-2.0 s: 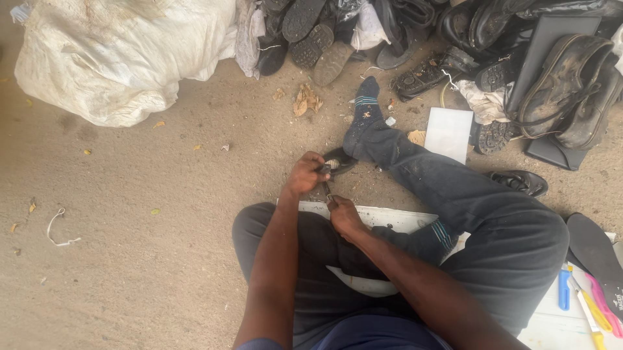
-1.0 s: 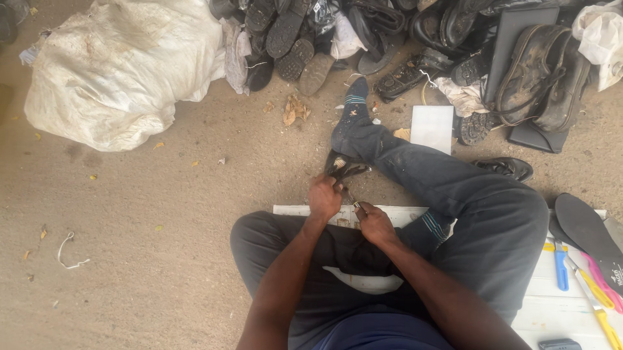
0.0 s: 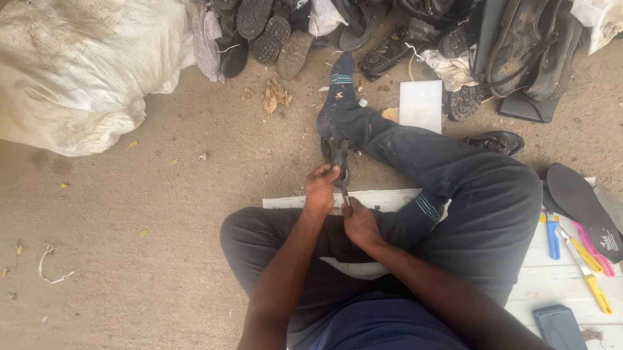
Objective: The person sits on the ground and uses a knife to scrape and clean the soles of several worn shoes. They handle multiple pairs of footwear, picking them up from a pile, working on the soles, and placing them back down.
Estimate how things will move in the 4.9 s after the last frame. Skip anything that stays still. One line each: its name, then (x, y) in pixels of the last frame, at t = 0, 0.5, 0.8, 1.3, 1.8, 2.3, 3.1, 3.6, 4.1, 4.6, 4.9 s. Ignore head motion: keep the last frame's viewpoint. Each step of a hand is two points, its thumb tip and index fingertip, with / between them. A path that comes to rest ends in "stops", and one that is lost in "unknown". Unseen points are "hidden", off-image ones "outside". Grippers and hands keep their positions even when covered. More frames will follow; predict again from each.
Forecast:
yellow-handled knife: (346, 197) (349, 194) (346, 197) (365, 204) (363, 162) (358, 172) (348, 172) (359, 168) (348, 157) (345, 163) (346, 171)
black strap shoe with tan lining: (336, 161) (344, 162) (346, 161) (344, 158) (306, 156) (303, 165) (303, 164) (322, 175) (315, 156) stops
left hand: (338, 167)/(339, 166) (339, 166)/(340, 163) (346, 172)/(348, 170) (349, 193)/(349, 187) (348, 159)/(346, 154) (346, 157)/(345, 153) (339, 145)/(336, 139) (340, 135)/(338, 138) (333, 149)/(327, 143) (329, 153)/(328, 148) (327, 156)/(326, 152)
right hand: (345, 204)/(347, 206) (347, 198)/(341, 205) (346, 206)/(340, 209) (365, 209)/(364, 217) (369, 167)/(367, 165) (360, 177)/(360, 182) (346, 176)/(349, 179) (360, 175)/(362, 172) (350, 163)/(352, 159) (348, 170)/(351, 173) (349, 180)/(351, 175)

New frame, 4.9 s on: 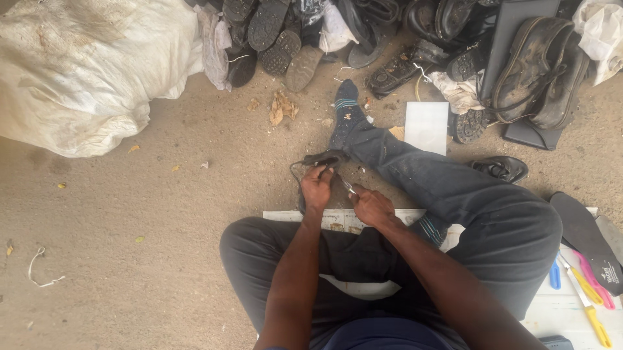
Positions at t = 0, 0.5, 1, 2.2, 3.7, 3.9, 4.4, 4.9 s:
yellow-handled knife: (349, 186) (344, 203) (344, 198) (353, 240) (344, 212) (375, 206) (347, 202) (338, 197)
black strap shoe with tan lining: (317, 172) (324, 168) (325, 171) (350, 190) (343, 188) stops
black leather upper with strap: hidden hidden hidden hidden (301, 192) (282, 192) (288, 163) (380, 51)
crumpled tan insole lining: hidden hidden hidden (357, 182) (345, 182) (345, 182) (321, 177) (483, 59)
left hand: (330, 170)/(329, 166) (332, 184)/(320, 170) (328, 192)/(321, 166) (339, 187)/(331, 167) (320, 207)/(295, 199) (300, 208)/(267, 198) (314, 189)/(302, 179) (460, 129)/(452, 102)
right hand: (351, 195)/(353, 191) (351, 212)/(350, 209) (348, 203)/(347, 206) (351, 255)/(355, 257) (355, 225)/(348, 217) (392, 221)/(383, 205) (357, 219)/(354, 201) (353, 215)/(350, 199)

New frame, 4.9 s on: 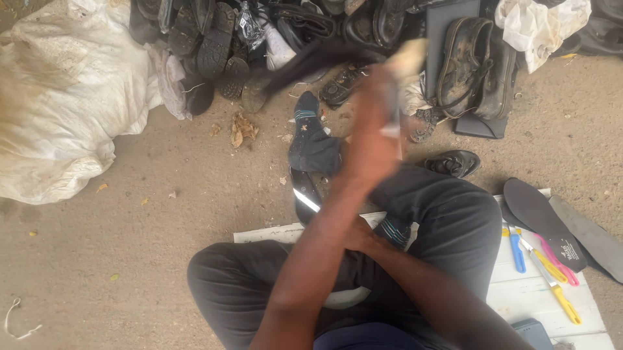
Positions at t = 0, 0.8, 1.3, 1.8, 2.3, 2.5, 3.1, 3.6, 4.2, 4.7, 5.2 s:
yellow-handled knife: (311, 205) (322, 192) (314, 203) (333, 177) (335, 174) (324, 183) (317, 220) (319, 200) (334, 197) (317, 202) (299, 193)
black strap shoe with tan lining: (308, 196) (319, 200) (308, 196) (307, 199) (17, 107) hidden hidden hidden hidden hidden hidden
small black leather shoe: (340, 88) (340, 88) (340, 88) (340, 88) (340, 88) (340, 88) (348, 95) (259, 189) (259, 182) (281, 174) (281, 178)
narrow black strip: hidden (300, 182) (215, 149) hidden hidden hidden hidden hidden hidden hidden hidden
left hand: (402, 128)/(393, 102) (302, 190)/(298, 187) (249, 172)/(243, 159) (305, 199)/(295, 202) (12, 153)/(27, 149) (209, 102)/(203, 92) (337, 96)/(330, 105) (228, 208)/(228, 217) (260, 192)/(253, 188) (281, 183)/(277, 169) (282, 189)/(269, 175)
right hand: (327, 221)/(323, 206) (333, 207)/(331, 193) (330, 218)/(327, 206) (337, 199)/(339, 186) (340, 199)/(342, 185) (329, 204)/(332, 190) (318, 230)/(319, 220) (326, 216)/(327, 206) (340, 215)/(342, 201) (327, 223)/(328, 206) (311, 204)/(307, 189)

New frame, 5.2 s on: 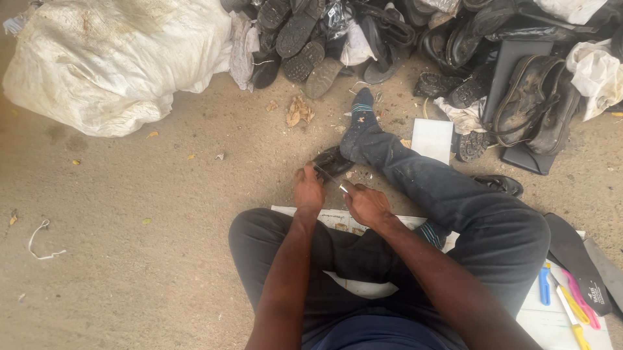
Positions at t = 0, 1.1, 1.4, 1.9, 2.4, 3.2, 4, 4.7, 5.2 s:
yellow-handled knife: (339, 185) (335, 194) (335, 195) (341, 202) (335, 217) (368, 228) (367, 218) (378, 224) (368, 199)
small black leather shoe: (330, 164) (331, 168) (331, 167) (332, 170) (332, 174) (357, 184) (367, 186) (350, 185) (333, 194)
left hand: (319, 178)/(312, 162) (320, 184)/(313, 177) (319, 184)/(314, 178) (323, 189)/(315, 183) (324, 188)/(312, 182) (361, 199)/(349, 190) (370, 199)/(366, 184) (360, 205)/(361, 205) (352, 181)/(348, 175)
right hand: (349, 197)/(347, 182) (348, 211)/(347, 193) (349, 215)/(348, 197) (346, 210)/(345, 207) (344, 229)/(340, 229) (364, 241)/(362, 240) (363, 217)/(361, 213) (377, 235)/(376, 233) (371, 212)/(375, 222)

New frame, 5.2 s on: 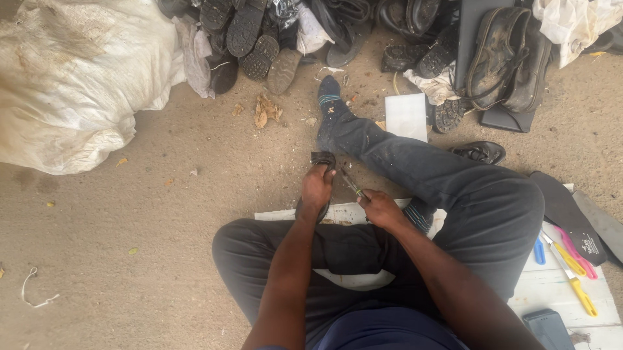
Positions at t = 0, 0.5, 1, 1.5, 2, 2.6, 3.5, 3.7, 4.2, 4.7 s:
yellow-handled knife: (353, 186) (346, 183) (337, 192) (339, 215) (334, 230) (349, 212) (349, 199) (350, 210) (356, 202) (342, 178)
small black leather shoe: (315, 189) (320, 194) (318, 191) (319, 191) (318, 190) (324, 185) (341, 180) (340, 180) (339, 182) (337, 172)
left hand: (333, 170)/(329, 165) (330, 172)/(327, 169) (319, 168)/(320, 166) (316, 165)/(319, 166) (329, 173)/(318, 175) (331, 174)/(308, 172) (318, 172)/(321, 171) (315, 176)/(317, 174) (310, 183)/(306, 181) (322, 169)/(302, 172)
right hand: (358, 199)/(364, 207) (349, 189)/(351, 191) (339, 198)/(342, 207) (344, 219)/(346, 223) (340, 238)/(343, 244) (353, 216)/(356, 220) (348, 215)/(350, 218) (348, 226)/(352, 227) (356, 218)/(358, 214) (354, 194)/(354, 180)

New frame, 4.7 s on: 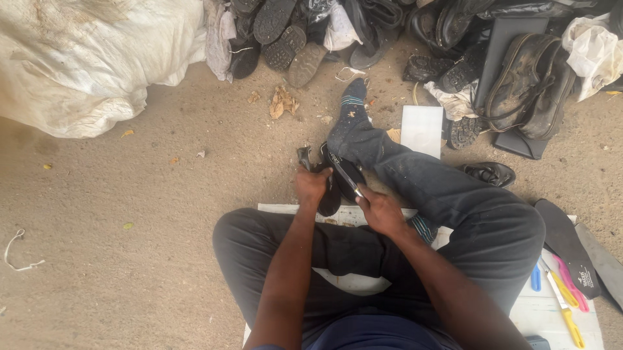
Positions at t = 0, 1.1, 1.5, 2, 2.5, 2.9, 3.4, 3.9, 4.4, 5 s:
yellow-handled knife: (349, 181) (344, 179) (347, 181) (361, 217) (369, 199) (357, 202) (366, 198) (370, 172) (445, 156) (462, 108)
small black leather shoe: (344, 174) (339, 179) (340, 177) (340, 177) (340, 177) (338, 180) (359, 179) (359, 179) (280, 171) hidden
black lace-up shoe: (489, 174) (489, 174) (489, 174) (489, 174) (489, 174) (489, 174) (489, 174) (489, 174) (489, 174) (458, 138)
black leather shoe upper: (322, 187) (325, 195) (327, 193) (320, 205) (312, 163) (318, 164) (249, 178) hidden hidden hidden
left hand: (330, 169)/(309, 169) (322, 179)/(318, 185) (324, 179)/(321, 182) (315, 199)/(312, 197) (325, 177)/(304, 163) (324, 186)/(313, 183) (285, 187)/(271, 175) (361, 139)/(347, 135) (241, 178)/(249, 175) (320, 179)/(317, 170)
right hand: (360, 199)/(361, 185) (352, 185)/(347, 175) (356, 188)/(350, 182) (377, 210)/(374, 210) (379, 206)/(377, 202) (371, 211)/(368, 204) (377, 212)/(371, 203) (377, 191)/(376, 182) (438, 179)/(442, 173) (468, 135)/(471, 125)

